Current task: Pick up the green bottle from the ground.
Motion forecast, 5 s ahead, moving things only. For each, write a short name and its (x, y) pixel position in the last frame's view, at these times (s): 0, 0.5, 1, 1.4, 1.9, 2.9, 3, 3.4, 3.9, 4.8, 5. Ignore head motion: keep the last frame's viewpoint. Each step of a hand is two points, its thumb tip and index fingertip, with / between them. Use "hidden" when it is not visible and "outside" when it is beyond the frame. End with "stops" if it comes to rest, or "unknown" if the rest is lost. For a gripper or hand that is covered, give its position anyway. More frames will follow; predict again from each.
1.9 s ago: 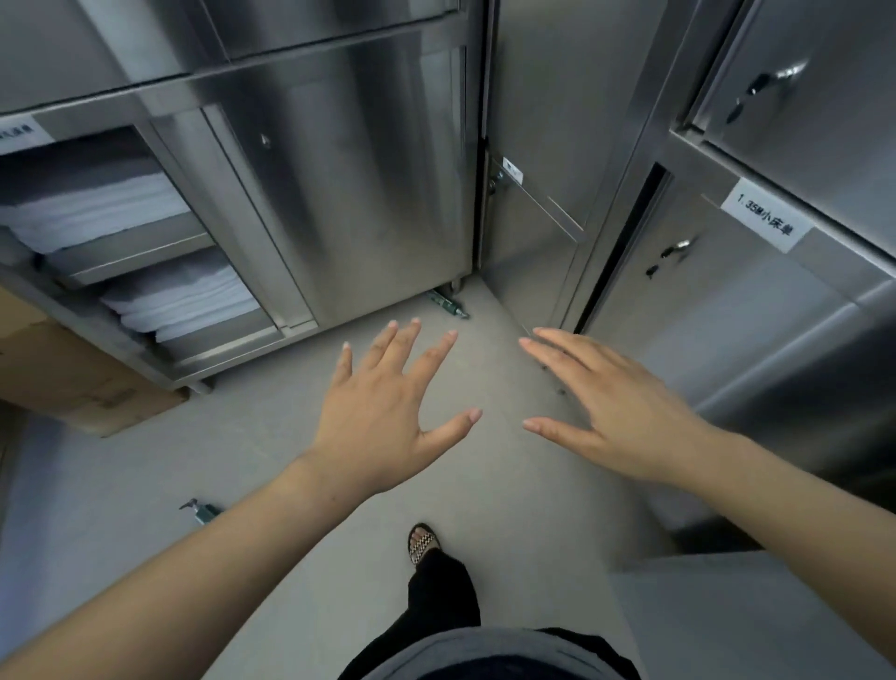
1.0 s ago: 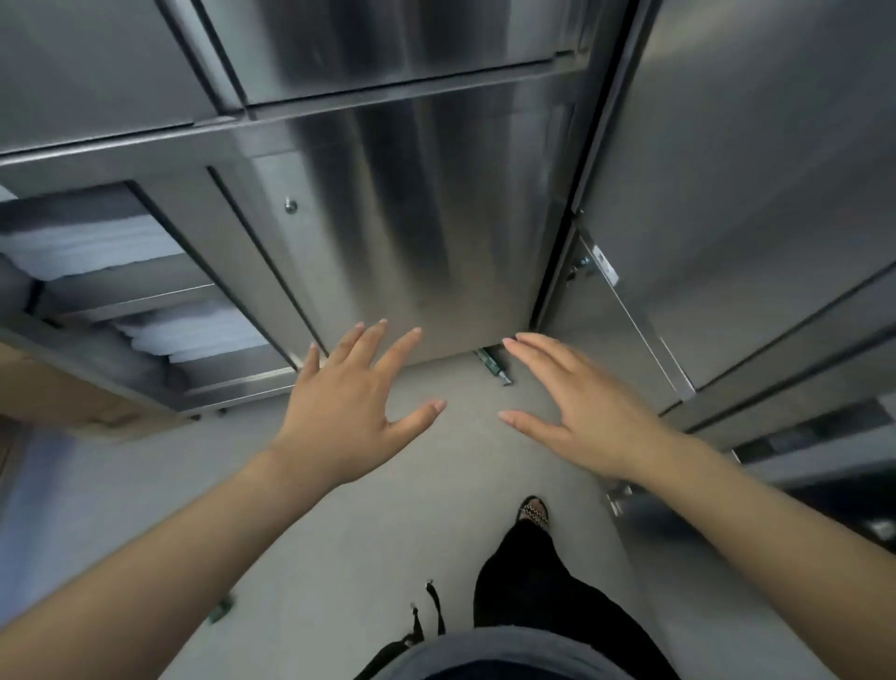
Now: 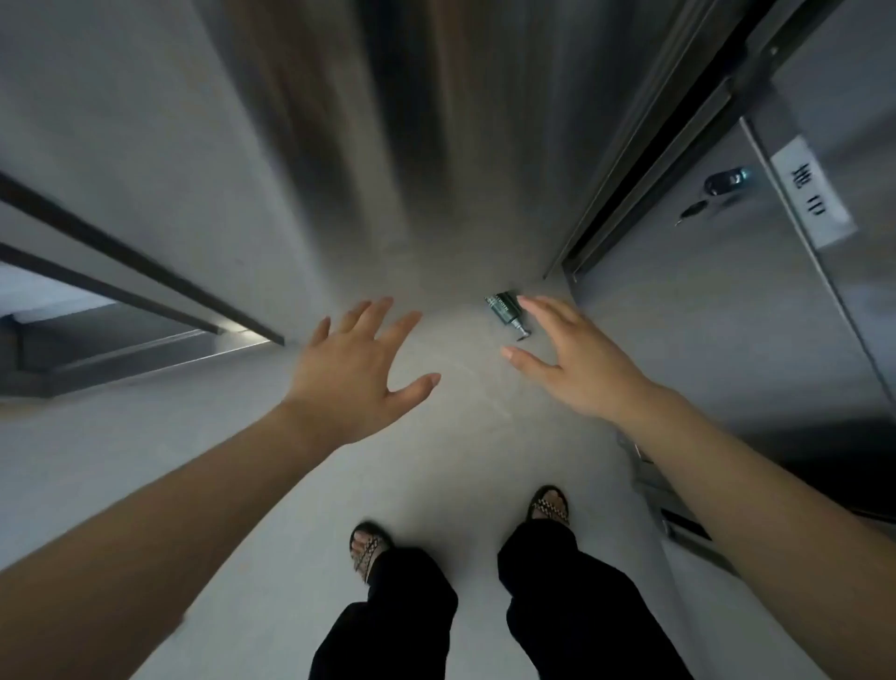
green pump bottle: (504, 308) (504, 308) (504, 308) (489, 301) (495, 338) (484, 370) (480, 370) (474, 370) (380, 418) (160, 599) (102, 661)
left hand: (435, 372)/(416, 307) (477, 352)/(468, 324) (467, 372)/(455, 349) (464, 381)/(452, 354) (459, 380)/(451, 354) (477, 374)/(471, 351) (474, 376)/(464, 356) (468, 379)/(471, 353) (380, 421)/(371, 393) (172, 584)/(133, 580) (118, 646)/(70, 648)
right hand: (505, 346)/(520, 293) (506, 335)/(516, 314) (507, 334)/(516, 309) (495, 316)/(502, 292) (510, 362)/(510, 336) (512, 372)/(513, 349) (511, 372)/(511, 348) (502, 376)/(502, 350) (428, 401)/(415, 376) (246, 527)/(220, 504) (175, 581)/(151, 559)

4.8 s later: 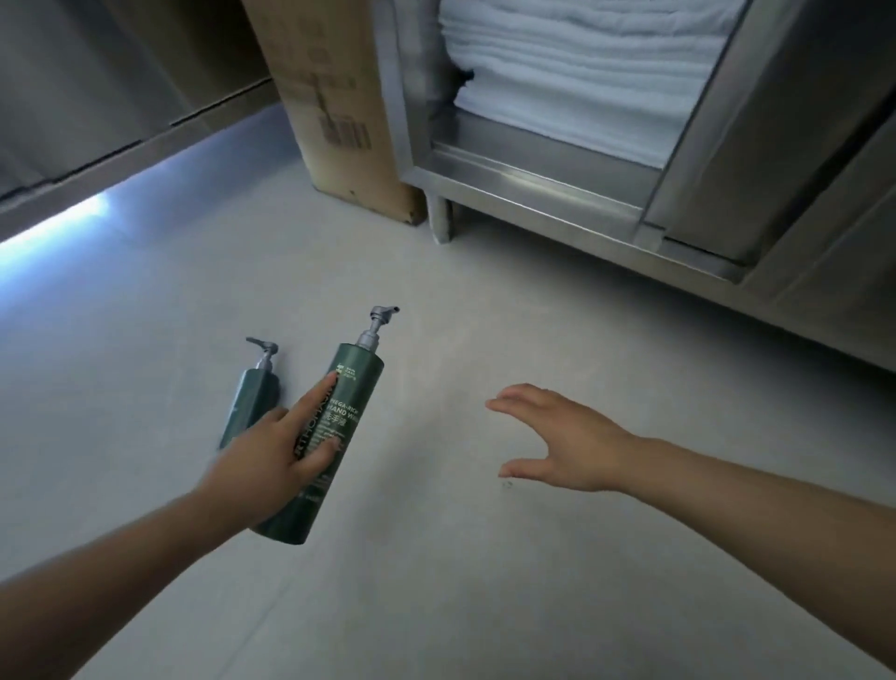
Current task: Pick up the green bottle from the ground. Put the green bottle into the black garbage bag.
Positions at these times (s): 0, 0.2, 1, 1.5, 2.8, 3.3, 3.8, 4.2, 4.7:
green pump bottle: (325, 432) (182, 437) (129, 551) (173, 565) (207, 556) (98, 541) hidden hidden hidden
green pump bottle: (251, 404) (251, 404) (222, 432) (264, 452) (314, 458) (259, 433) hidden hidden hidden
left hand: (338, 436)/(328, 368) (199, 443)/(176, 376) (142, 543)/(93, 516) (187, 558)/(144, 528) (231, 542)/(161, 521) (128, 528)/(31, 510) unknown
right hand: (496, 468)/(484, 399) (339, 436)/(342, 379) (218, 462)/(210, 433) (256, 463)/(253, 431) (302, 474)/(276, 420) (239, 446)/(224, 388) unknown

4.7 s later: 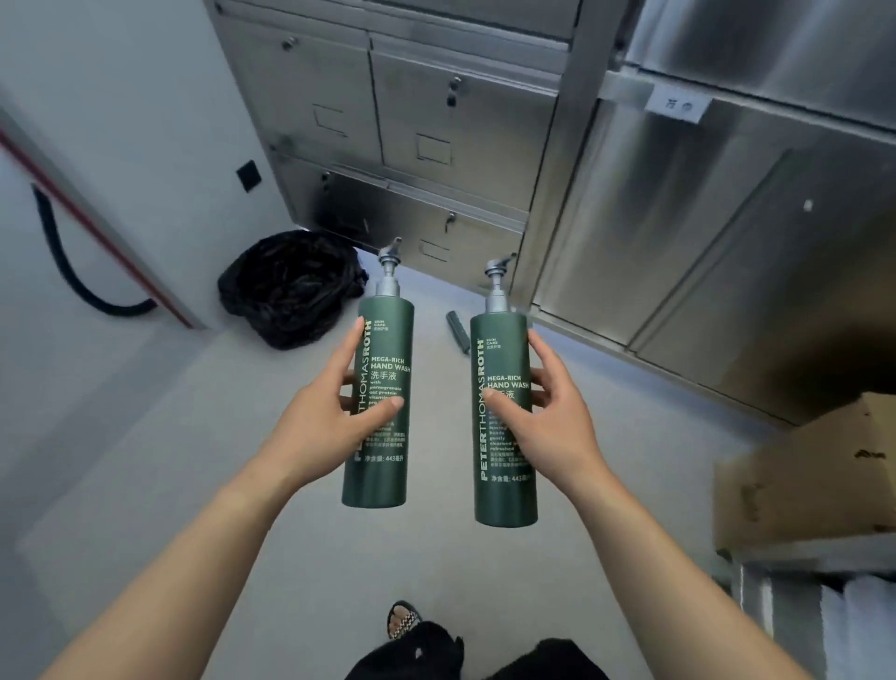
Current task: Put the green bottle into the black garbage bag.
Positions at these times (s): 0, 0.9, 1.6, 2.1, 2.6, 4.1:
green pump bottle: (381, 395) (232, 218) (213, 145) (206, 152) (246, 214) (291, 301)
green pump bottle: (503, 412) (327, 203) (290, 161) (278, 166) (300, 222) (320, 292)
left hand: (401, 400)/(363, 310) (240, 200)/(195, 144) (212, 123)/(189, 86) (206, 129)/(198, 103) (249, 197)/(244, 177) (286, 295)/(282, 285)
right hand: (484, 396)/(520, 326) (298, 168)/(312, 121) (258, 123)/(279, 95) (251, 127)/(273, 107) (280, 193)/(298, 177) (304, 279)/(318, 266)

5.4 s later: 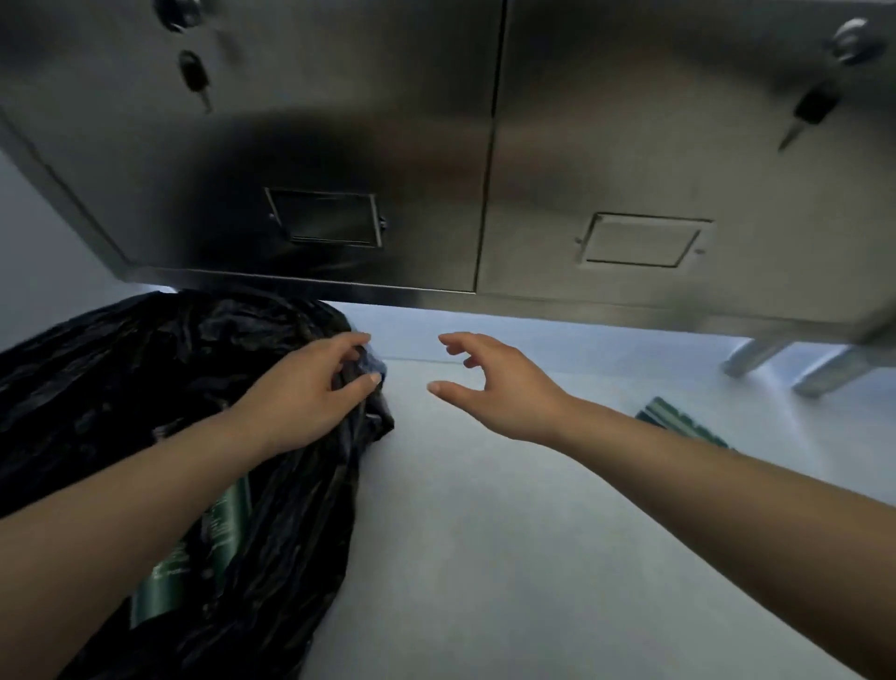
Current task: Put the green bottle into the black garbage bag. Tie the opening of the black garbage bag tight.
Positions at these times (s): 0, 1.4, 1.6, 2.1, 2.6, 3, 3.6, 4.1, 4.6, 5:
green pump bottle: (683, 425) (644, 478) (619, 484) (431, 366) (220, 413) (185, 479) stops
black garbage bag: (182, 477) (182, 477) (182, 477) (182, 477) (182, 477) (182, 477) (182, 477) (199, 498) (209, 501) (238, 523)
left hand: (378, 374)/(372, 331) (535, 537)/(528, 486) (514, 527)/(506, 478) (306, 401)/(307, 359) (8, 504)/(5, 462) (57, 482)/(57, 450) (12, 476)/(9, 446) (156, 375)/(133, 356) (105, 367)/(98, 338) outside
right hand: (428, 380)/(438, 331) (640, 489)/(645, 447) (613, 495)/(613, 453) (415, 371)/(412, 314) (95, 406)/(160, 363) (163, 392)/(216, 362) (242, 339)/(273, 288) (296, 344)/(285, 325) (277, 334)/(271, 310) outside

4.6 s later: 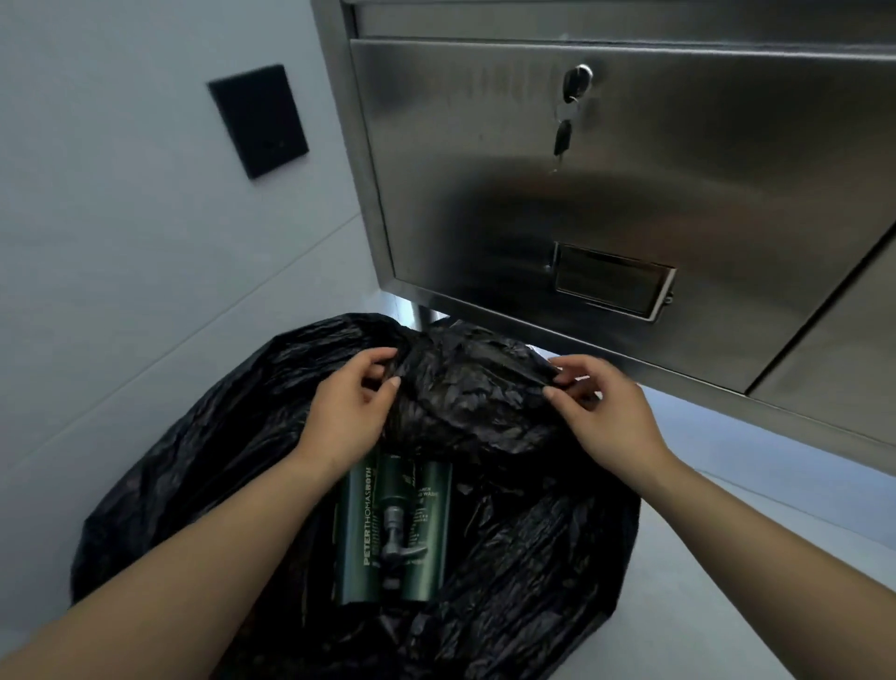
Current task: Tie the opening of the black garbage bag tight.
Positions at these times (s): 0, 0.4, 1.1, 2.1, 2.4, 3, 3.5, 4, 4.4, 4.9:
black garbage bag: (392, 505) (412, 538) (398, 526) (394, 513) (393, 519) (423, 539) (429, 530) (434, 526) (433, 528) (421, 549)
left hand: (396, 377)/(397, 349) (248, 458)/(263, 429) (402, 393)/(403, 374) (345, 377)/(354, 376) (355, 386)/(363, 388) (245, 527)/(249, 520) (228, 671)/(229, 651) outside (232, 638)/(230, 610) (247, 645)/(249, 629)
right hand: (543, 389)/(545, 364) (275, 518)/(270, 392) (435, 428)/(429, 394) (390, 401)/(371, 385) (349, 445)/(351, 384) (309, 503)/(294, 477) (316, 532)/(307, 519) (317, 508)/(309, 494) (349, 496)/(341, 481) (379, 479)/(371, 461)

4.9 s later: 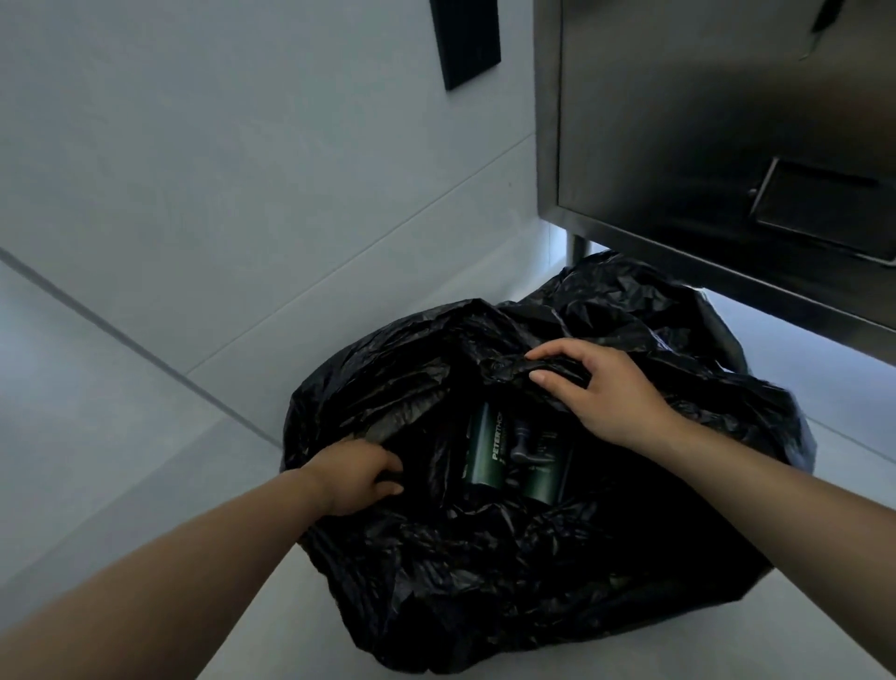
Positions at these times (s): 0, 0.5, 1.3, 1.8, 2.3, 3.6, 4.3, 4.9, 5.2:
black garbage bag: (539, 470) (553, 417) (547, 423) (547, 440) (544, 444) (560, 431) (559, 430) (560, 429) (555, 417)
left hand: (405, 482)/(405, 474) (504, 258)/(530, 252) (568, 322)/(559, 278) (586, 334)/(554, 338) (589, 346)/(560, 341) (579, 342)/(588, 325) (581, 343)/(589, 314) (582, 353)/(587, 322) (558, 304)/(562, 286)
right hand: (531, 374)/(525, 359) (580, 307)/(576, 287) (583, 317)/(563, 304) (594, 325)/(578, 327) (581, 338)/(574, 339) (584, 335)/(591, 321) (600, 310)/(604, 319) (599, 321)/(592, 313) (562, 360)/(574, 284)

